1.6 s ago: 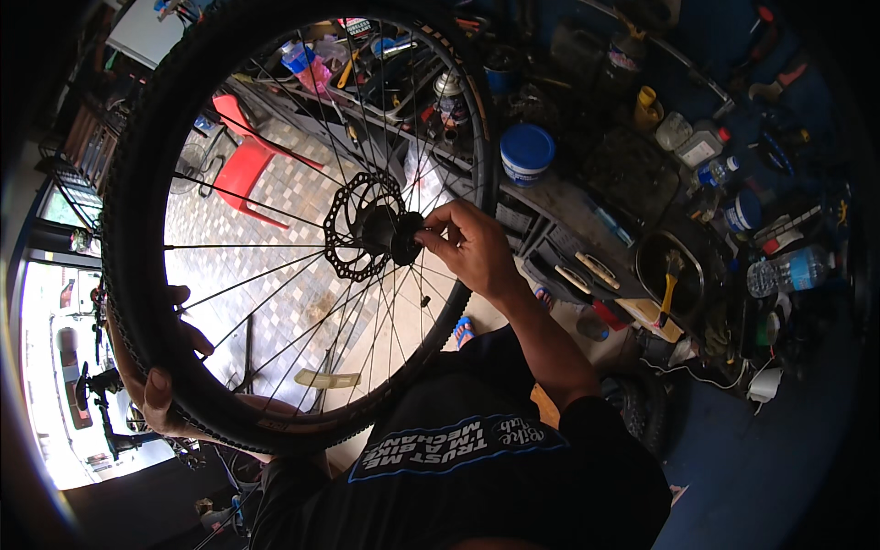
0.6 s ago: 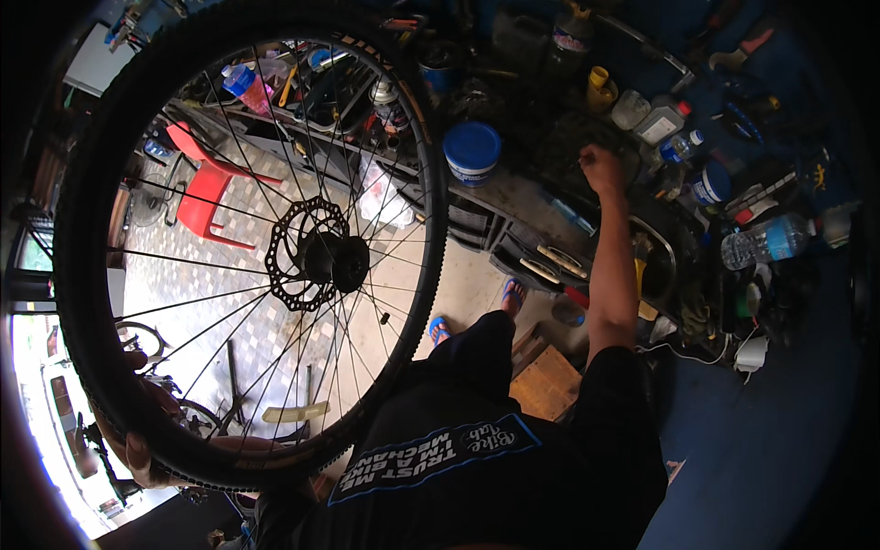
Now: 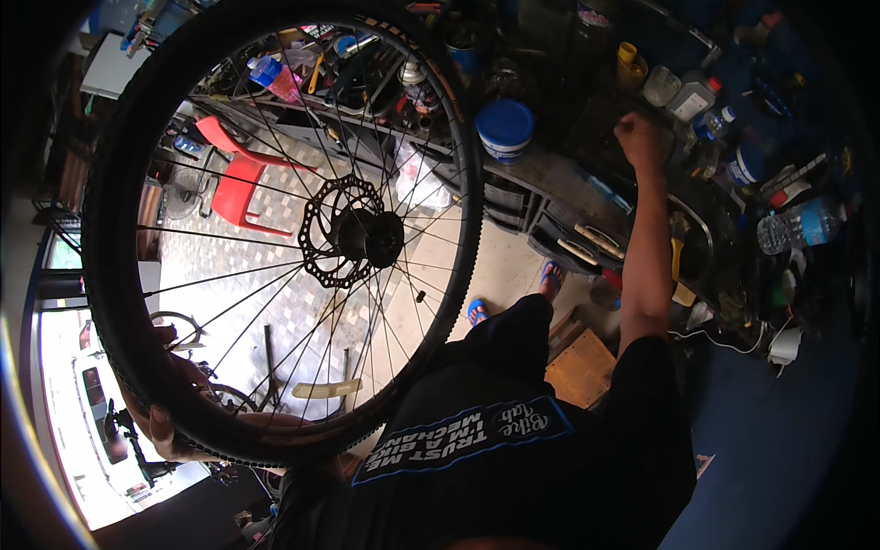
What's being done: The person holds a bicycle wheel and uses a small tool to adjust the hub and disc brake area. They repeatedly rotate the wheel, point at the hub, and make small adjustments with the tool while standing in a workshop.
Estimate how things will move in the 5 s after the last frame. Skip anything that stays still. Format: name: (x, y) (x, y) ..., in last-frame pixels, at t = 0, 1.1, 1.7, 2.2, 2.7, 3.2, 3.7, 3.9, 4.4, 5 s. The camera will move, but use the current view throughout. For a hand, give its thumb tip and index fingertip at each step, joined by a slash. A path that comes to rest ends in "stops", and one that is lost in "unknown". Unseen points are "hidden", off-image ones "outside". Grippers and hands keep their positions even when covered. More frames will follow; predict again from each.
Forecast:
right hand: (614, 125)/(619, 121) (388, 249)/(394, 237) (385, 244)/(391, 222) (579, 125)/(578, 116) (611, 138)/(611, 132) (605, 141)/(611, 134) (505, 191)/(509, 179) (405, 259)/(412, 247) (389, 256)/(394, 245) (390, 274)/(390, 251)

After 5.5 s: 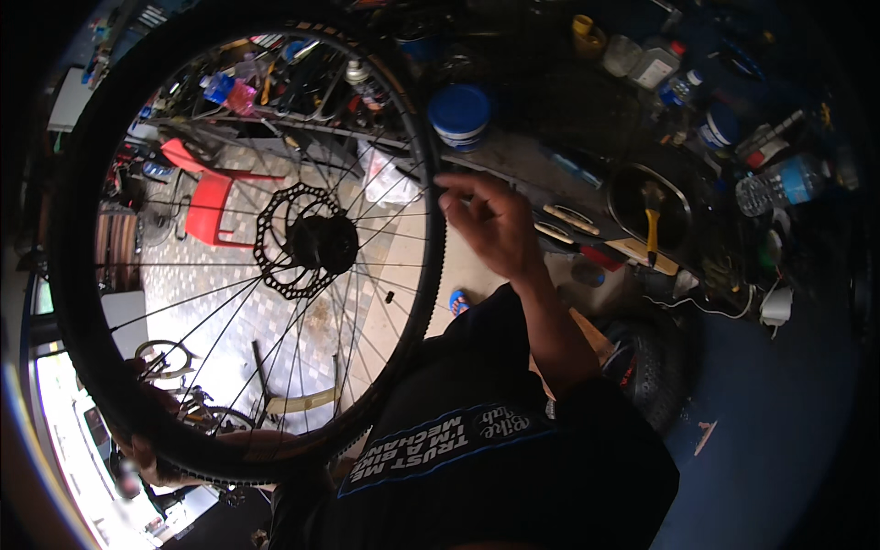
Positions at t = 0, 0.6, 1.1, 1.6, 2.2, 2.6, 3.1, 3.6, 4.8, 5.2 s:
blue syringe-like tool: (576, 170) (566, 163) (545, 194) (418, 262) (403, 261) (402, 257) (403, 261) (408, 267) (400, 264) (399, 258)
right hand: (448, 204)/(444, 180) (572, 171)/(579, 158) (543, 204)/(547, 177) (433, 264)/(452, 255) (416, 258)/(437, 255) (417, 256)/(437, 253) (419, 258)/(441, 257) (424, 262)/(445, 263) (418, 253)/(439, 256) (418, 247)/(440, 250)

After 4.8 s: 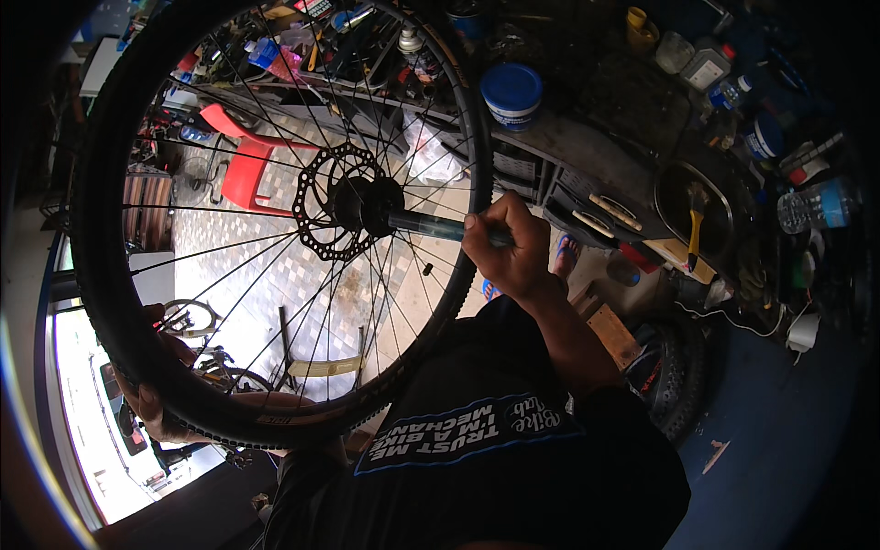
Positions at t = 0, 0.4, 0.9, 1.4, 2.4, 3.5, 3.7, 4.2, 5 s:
blue syringe-like tool: (448, 228) (448, 222) (478, 214) (652, 133) (612, 162) stops
left hand: (150, 386)/(143, 329) (146, 382)/(139, 327) (144, 388)/(136, 319) (143, 392)/(142, 329) (148, 395)/(132, 312) stops
right hand: (464, 223)/(485, 228) (464, 217)/(486, 222) (502, 208)/(519, 216) (646, 155)/(655, 153) (421, 283)/(409, 212) (425, 261)/(404, 212) (423, 256)/(401, 209) (404, 274)/(395, 217) (486, 195)/(403, 200)

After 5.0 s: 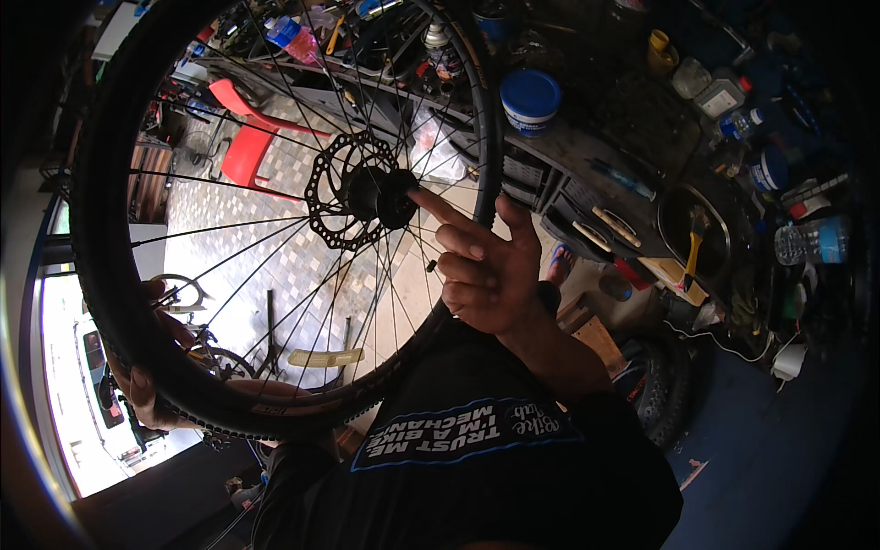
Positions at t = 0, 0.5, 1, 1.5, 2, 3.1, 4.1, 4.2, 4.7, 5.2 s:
right hand: (502, 198)/(418, 194) (463, 234)/(419, 211) (460, 200)/(407, 204) (440, 241)/(410, 205) (437, 244)/(412, 203) (433, 245)/(407, 202) (435, 252)/(419, 203) (430, 253)/(416, 199) (424, 286)/(413, 210) (643, 118)/(653, 107)

